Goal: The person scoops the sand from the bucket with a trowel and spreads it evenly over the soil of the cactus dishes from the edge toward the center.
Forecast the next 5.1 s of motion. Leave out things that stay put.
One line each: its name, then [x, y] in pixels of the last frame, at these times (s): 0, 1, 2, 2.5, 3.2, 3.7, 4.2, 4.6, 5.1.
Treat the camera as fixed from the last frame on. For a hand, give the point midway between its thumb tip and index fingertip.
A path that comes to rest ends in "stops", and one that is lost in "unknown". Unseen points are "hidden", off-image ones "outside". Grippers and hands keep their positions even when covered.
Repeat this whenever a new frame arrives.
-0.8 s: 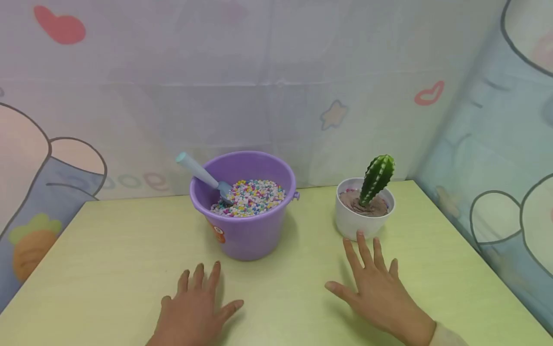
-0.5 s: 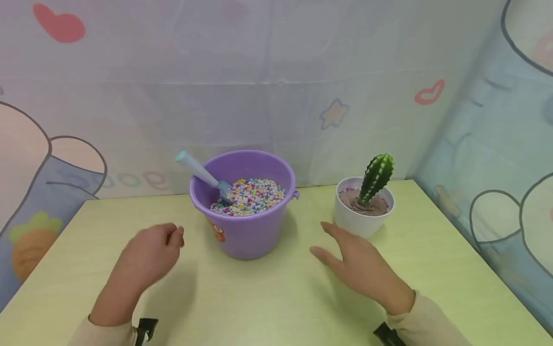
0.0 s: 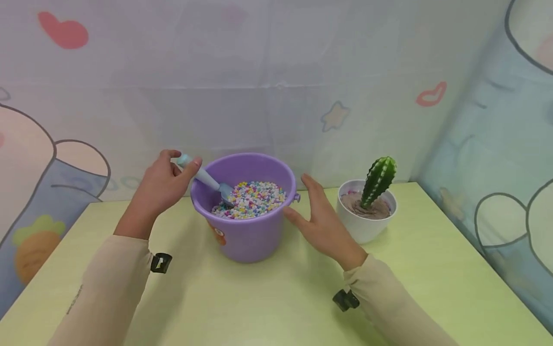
light blue toy trowel: [208, 180] [228, 183] [224, 186] [225, 183] [232, 182] [237, 187] stops
left hand: [192, 158] [227, 169] [224, 175] [223, 174] [229, 165] [235, 177] [236, 172] [236, 174] [232, 170]

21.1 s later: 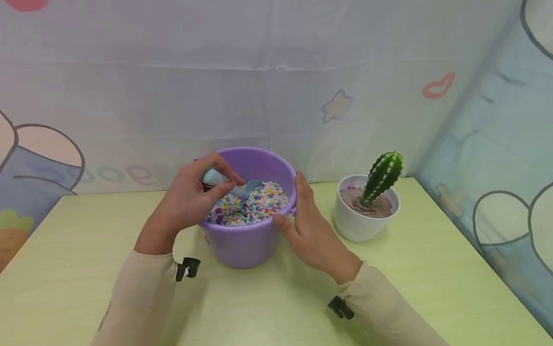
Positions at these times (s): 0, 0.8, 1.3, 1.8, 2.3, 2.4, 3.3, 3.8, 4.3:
left hand: [233, 182] [230, 170] stops

